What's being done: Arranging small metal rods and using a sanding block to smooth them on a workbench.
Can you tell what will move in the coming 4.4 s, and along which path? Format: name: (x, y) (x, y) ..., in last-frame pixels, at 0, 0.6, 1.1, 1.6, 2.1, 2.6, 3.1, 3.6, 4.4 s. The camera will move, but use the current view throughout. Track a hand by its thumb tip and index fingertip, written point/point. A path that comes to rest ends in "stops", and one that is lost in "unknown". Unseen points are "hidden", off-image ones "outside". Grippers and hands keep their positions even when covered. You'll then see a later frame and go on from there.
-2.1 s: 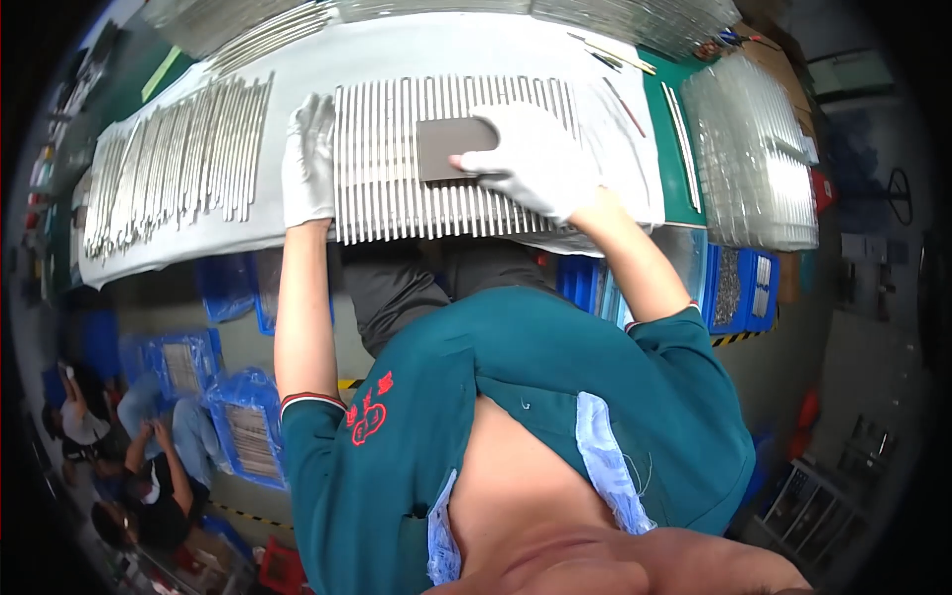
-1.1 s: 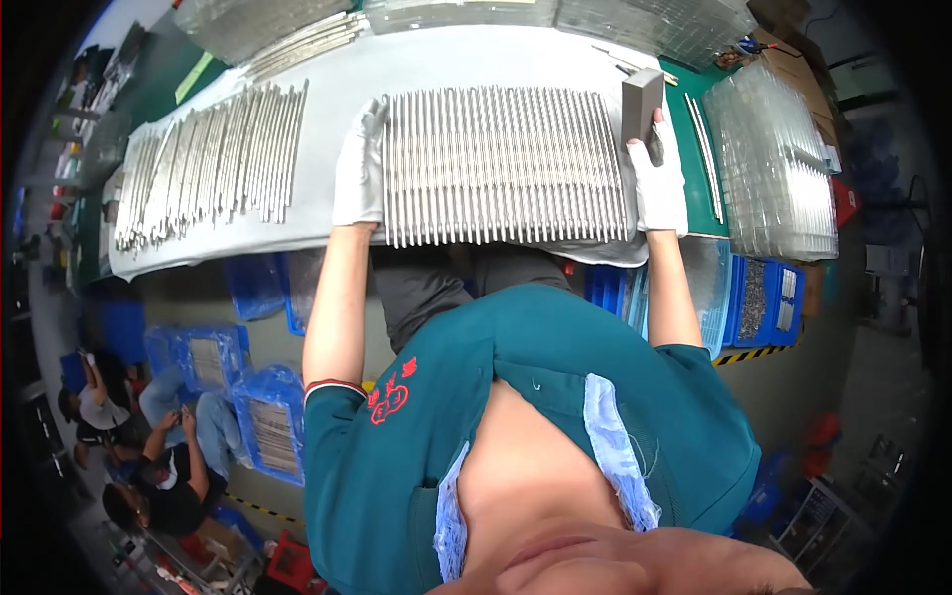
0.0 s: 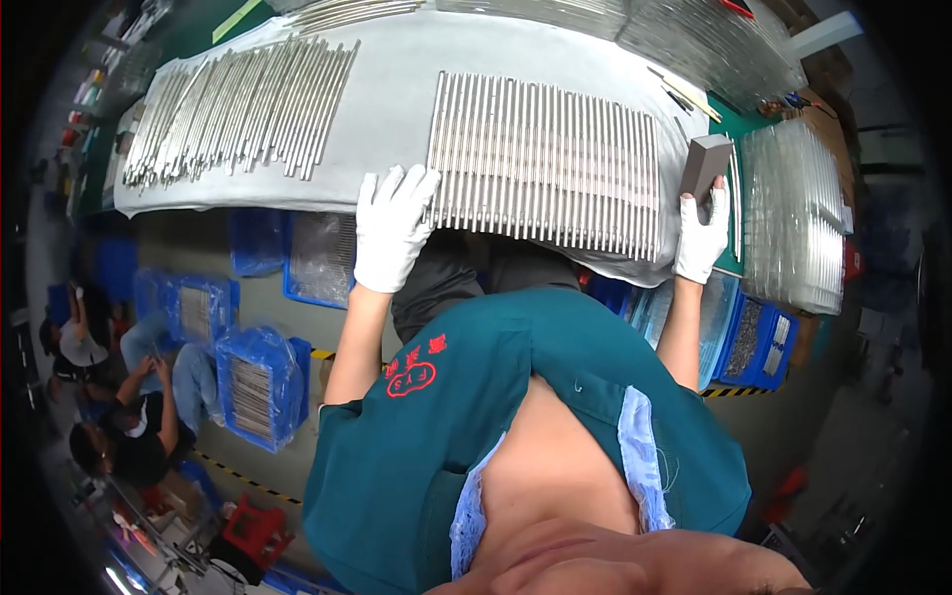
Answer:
dark gray sanding block: (705, 167) (709, 169) (713, 174) (724, 180) (722, 177) (721, 177) (708, 168) (597, 179) (727, 192)
left hand: (426, 218)/(433, 172) (457, 239)/(430, 176) (472, 225)/(449, 163) (478, 257)/(455, 192) (403, 219)/(360, 175) (426, 206)/(386, 156) (457, 225)/(422, 168) (454, 180)/(420, 133) (510, 127)/(516, 87)
right hand: (682, 196)/(715, 177) (683, 196)/(720, 179) (684, 200)/(726, 185) (698, 199)/(743, 192) (695, 197)/(745, 192) (693, 197)/(743, 192) (681, 196)/(719, 176) (606, 220)/(604, 171) (698, 207)/(744, 200)

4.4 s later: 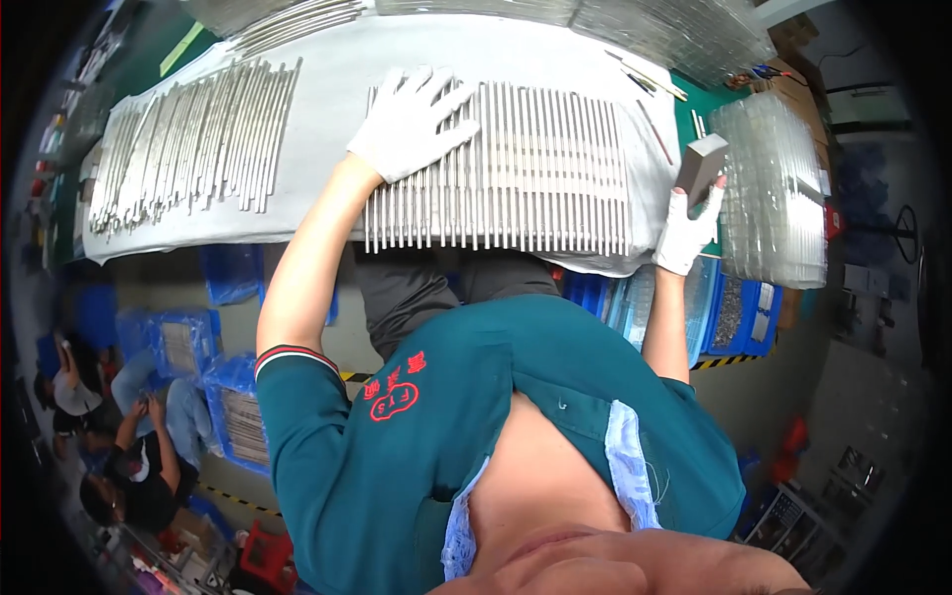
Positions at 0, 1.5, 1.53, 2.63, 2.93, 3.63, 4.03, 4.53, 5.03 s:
dark gray sanding block: (701, 170) (696, 159) (695, 158) (437, 150) (517, 160) (646, 160) (686, 169) (688, 169) (680, 167)
left hand: (464, 129)/(467, 87) (391, 105)/(383, 72) (369, 103)/(369, 74) (327, 114)/(364, 91) (321, 115)/(363, 92) (326, 109)/(358, 92) (478, 103)/(475, 66) (439, 92)/(439, 57) (505, 119)/(513, 84)
right hand: (671, 189)/(719, 176) (670, 182)/(704, 161) (669, 181)/(700, 159) (459, 181)/(435, 159) (523, 192)/(501, 166) (630, 200)/(654, 166) (657, 189)/(704, 172) (662, 191)/(704, 173) (653, 190)/(701, 170)

